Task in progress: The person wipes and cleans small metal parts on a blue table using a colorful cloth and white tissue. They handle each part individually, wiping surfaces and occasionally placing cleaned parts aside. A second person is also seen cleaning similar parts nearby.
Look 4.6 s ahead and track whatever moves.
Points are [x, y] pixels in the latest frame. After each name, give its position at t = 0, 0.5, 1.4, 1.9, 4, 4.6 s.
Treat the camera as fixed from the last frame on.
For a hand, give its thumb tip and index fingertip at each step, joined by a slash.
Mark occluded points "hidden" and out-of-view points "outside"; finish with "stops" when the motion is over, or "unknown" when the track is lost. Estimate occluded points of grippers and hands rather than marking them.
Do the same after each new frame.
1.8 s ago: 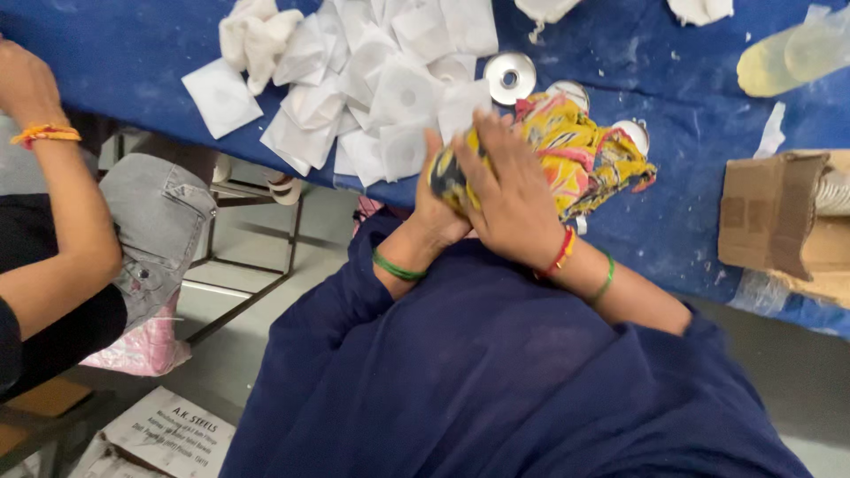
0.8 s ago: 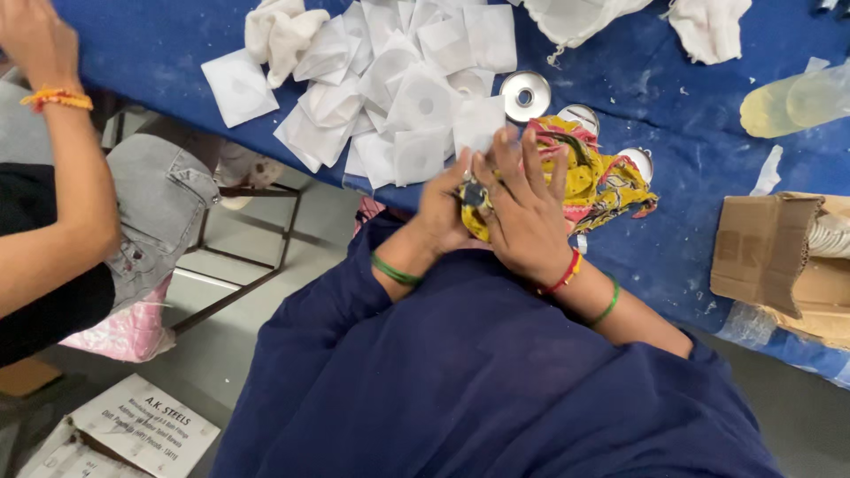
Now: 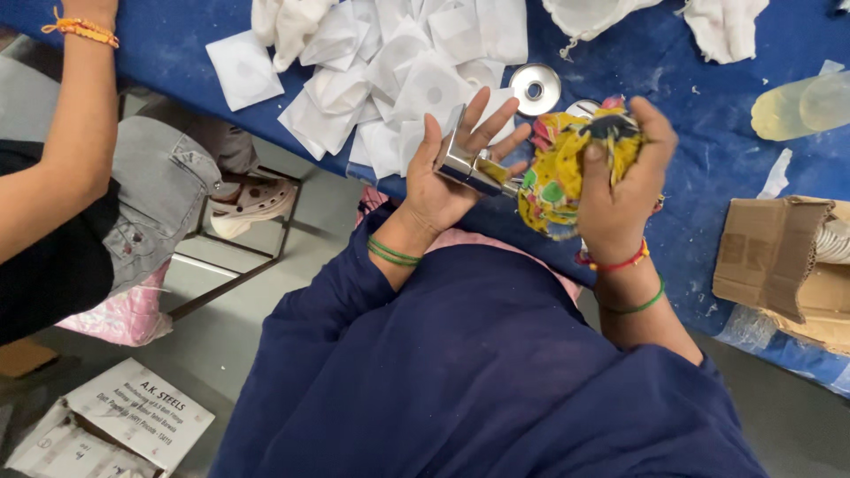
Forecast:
yellow patterned cloth: [568, 173] [549, 155] [544, 152] [528, 163] [495, 161] [644, 208]
chrome angle valve: [471, 166] [460, 172] [484, 122] [498, 93] hidden hidden
left hand: [425, 111]/[491, 87] [466, 140]/[492, 123] [437, 131]/[477, 102] [482, 133]/[485, 104] outside [522, 121]/[530, 88]
right hand: [583, 144]/[628, 101] [506, 165]/[496, 124] [505, 156]/[495, 119] [530, 139]/[516, 135] [461, 180]/[459, 148] [652, 199]/[656, 162]

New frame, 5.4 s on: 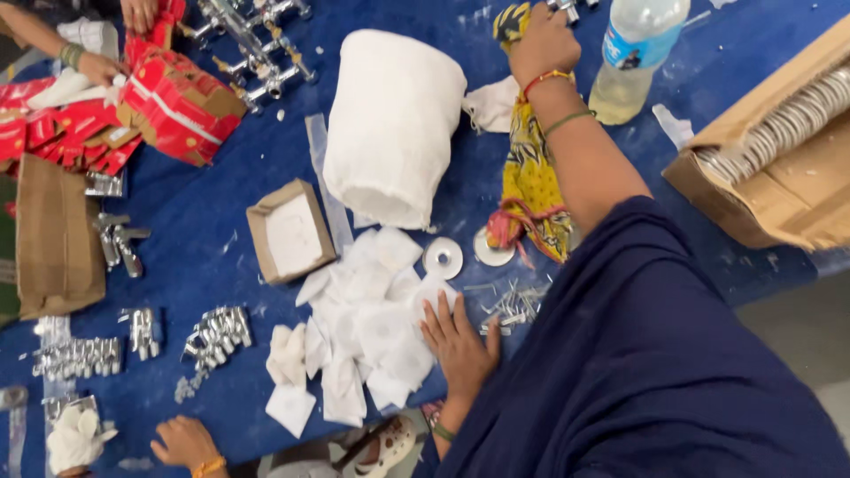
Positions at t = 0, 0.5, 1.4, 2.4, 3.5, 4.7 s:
yellow patterned cloth: [531, 166] [516, 128] [498, 149] [462, 332] [461, 338] [451, 342]
chrome angle valve: hidden hidden [466, 113] [461, 195] stops
left hand: [493, 319]/[454, 295] [460, 329]/[438, 302] [471, 312]/[440, 294] [368, 368]/[371, 328] [375, 394]/[388, 341] [404, 358]/[413, 319]
right hand: [514, 38]/[540, 14] outside/[538, 4] [475, 109]/[488, 79] [401, 394]/[368, 386] [434, 388]/[416, 366] [408, 370]/[394, 341]

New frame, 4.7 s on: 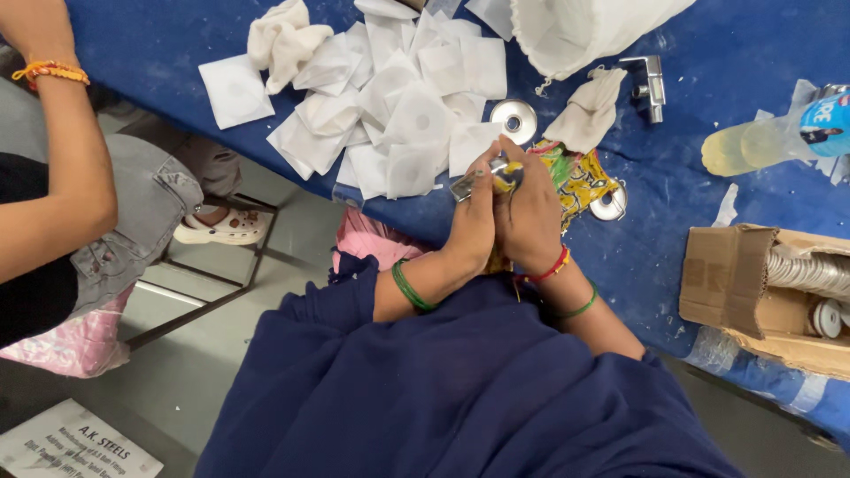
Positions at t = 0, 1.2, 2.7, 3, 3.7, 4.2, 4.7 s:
yellow patterned cloth: [568, 186] [576, 206] [551, 196] [546, 190] [550, 194] [554, 183] [529, 188]
chrome angle valve: [481, 178] [471, 187] [464, 208] [471, 202] [490, 187] [466, 167] [391, 152]
left hand: [482, 169]/[502, 149] [453, 146]/[490, 166] [429, 159]/[505, 168] [397, 159]/[470, 144] [458, 178]/[462, 137] [454, 160]/[472, 140] [335, 116]/[395, 124]
right hand: [496, 178]/[504, 141] [641, 156]/[645, 138] [561, 148]/[566, 128] [448, 244]/[443, 189] [476, 197]/[473, 188] [478, 185]/[474, 171] [519, 200]/[498, 175]

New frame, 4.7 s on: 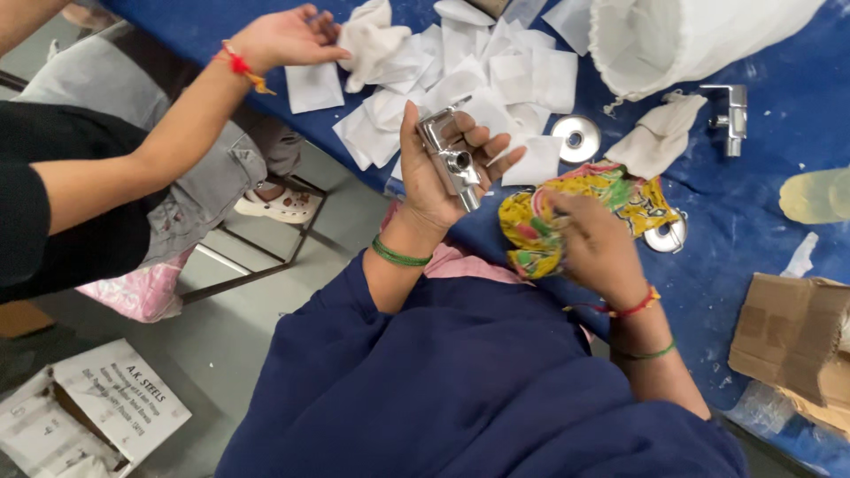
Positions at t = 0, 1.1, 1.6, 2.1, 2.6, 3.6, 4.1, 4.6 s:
yellow patterned cloth: [578, 212] [568, 221] [569, 220] [574, 222] [576, 224] [577, 189] [587, 206] [559, 206]
chrome angle valve: [452, 154] [442, 101] [428, 105] [434, 108] [432, 112] hidden hidden hidden
left hand: [405, 110]/[461, 127] [410, 95]/[441, 73] [420, 118]/[418, 95] [433, 129]/[424, 104] [430, 133]/[418, 116] unknown
right hand: [566, 223]/[548, 195] [566, 196]/[551, 180] [570, 196]/[557, 177] [573, 197]/[561, 177] [570, 198]/[558, 179] [562, 198]/[556, 184] [554, 226]/[552, 205] [537, 212]/[537, 195]

